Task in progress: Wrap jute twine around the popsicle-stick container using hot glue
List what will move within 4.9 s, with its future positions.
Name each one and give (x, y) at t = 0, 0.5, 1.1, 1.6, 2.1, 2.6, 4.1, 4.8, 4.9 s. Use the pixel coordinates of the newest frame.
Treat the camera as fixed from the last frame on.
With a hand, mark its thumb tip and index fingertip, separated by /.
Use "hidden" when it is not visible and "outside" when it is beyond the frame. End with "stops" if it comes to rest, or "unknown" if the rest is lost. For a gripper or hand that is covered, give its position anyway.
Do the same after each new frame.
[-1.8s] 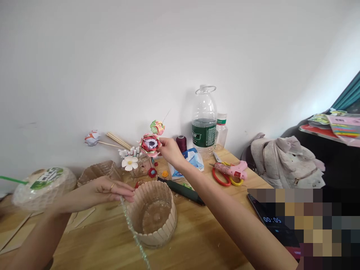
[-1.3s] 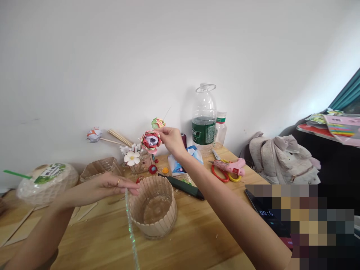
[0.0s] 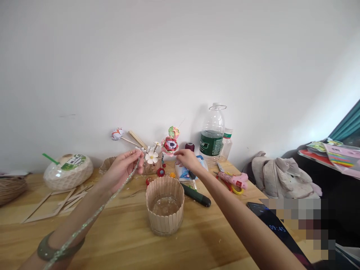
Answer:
thin iridescent ribbon: (93, 219) (101, 219) (100, 219) (102, 207) (99, 200) (96, 192) (150, 158) (147, 161) (147, 160)
thin iridescent ribbon: (182, 123) (182, 123) (182, 123) (186, 115) (190, 105) (228, 109) (155, 154) (149, 157) (150, 154)
translucent glue stick: hidden hidden hidden hidden (210, 116) (245, 127) hidden (161, 195) (165, 188)
left hand: (144, 153)/(142, 159) (148, 159)/(146, 164) (151, 163)/(151, 170) (150, 162)/(146, 169) (149, 162)/(145, 171) (131, 152)/(135, 148) (148, 162)/(153, 154) (141, 165)/(142, 165) (139, 162)/(140, 165)
right hand: (173, 153)/(173, 152) (167, 149)/(168, 146) (180, 148)/(181, 147) unknown

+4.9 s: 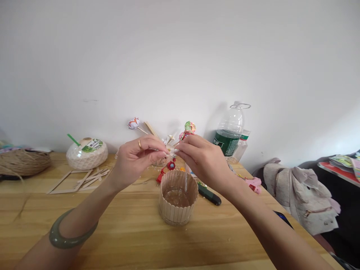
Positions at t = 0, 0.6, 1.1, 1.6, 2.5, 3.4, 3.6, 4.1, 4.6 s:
length of jute twine: hidden hidden hidden hidden hidden (226, 111) (235, 109) (247, 86) (285, 87)
thin iridescent ribbon: (171, 151) (206, 141) (204, 138) (171, 141) hidden hidden hidden hidden hidden
thin iridescent ribbon: (175, 146) (211, 140) (209, 138) (173, 139) hidden hidden hidden hidden hidden
translucent glue stick: (186, 181) (234, 145) (232, 148) (234, 155) hidden (262, 107) (297, 100) (317, 65) outside
red paper flower: (186, 136) (186, 136) (186, 136) (186, 136) (186, 136) (190, 132) (194, 133) hidden hidden
left hand: (165, 152)/(166, 155) (160, 144)/(163, 141) (157, 138)/(158, 141) (159, 142)/(159, 140) (158, 158)/(164, 156) (154, 152)/(160, 153) (147, 138)/(152, 135) (218, 128)/(219, 108) (198, 126)/(197, 121)
right hand: (177, 151)/(176, 155) (242, 119)/(239, 122) (236, 133)/(235, 137) (222, 145)/(215, 143) (186, 136)/(187, 133) (271, 81)/(268, 85) (303, 72)/(298, 75) (324, 36)/(319, 39) outside

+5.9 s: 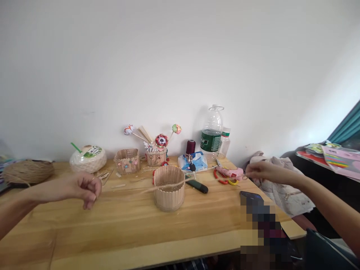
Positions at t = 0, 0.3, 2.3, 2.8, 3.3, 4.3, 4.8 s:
length of jute twine: (172, 185) (171, 188) (157, 146) (183, 170) (186, 175) (176, 159) (166, 175)
left hand: (98, 197)/(94, 201) (124, 203)/(121, 209) (83, 142)/(79, 146) (108, 166)/(106, 168) unknown
right hand: (247, 176)/(251, 181) (225, 170)/(227, 176) (241, 158)/(242, 155) (239, 159)/(238, 155) (230, 158)/(231, 155) (182, 156)/(177, 154) (234, 155)/(229, 156)

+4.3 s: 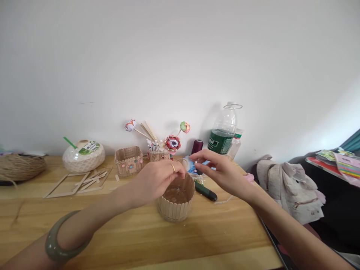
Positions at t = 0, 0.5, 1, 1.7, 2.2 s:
length of jute twine: (188, 168) (174, 184) (180, 188) (179, 187) (181, 183)
left hand: (175, 172)/(183, 179) (171, 204)/(175, 209) (178, 211)/(177, 216) (178, 212)/(176, 217) (181, 213)/(182, 218)
right hand: (196, 164)/(190, 160) (251, 162)/(243, 162) (232, 179)/(233, 175) (226, 132)/(223, 134) (222, 173)/(221, 169)

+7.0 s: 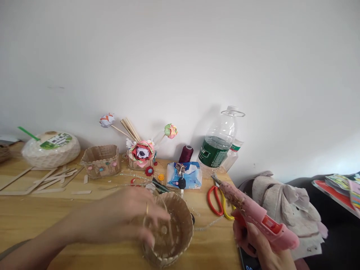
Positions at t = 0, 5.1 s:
length of jute twine: (150, 208) (207, 237)
left hand: (155, 219)/(159, 218) outside

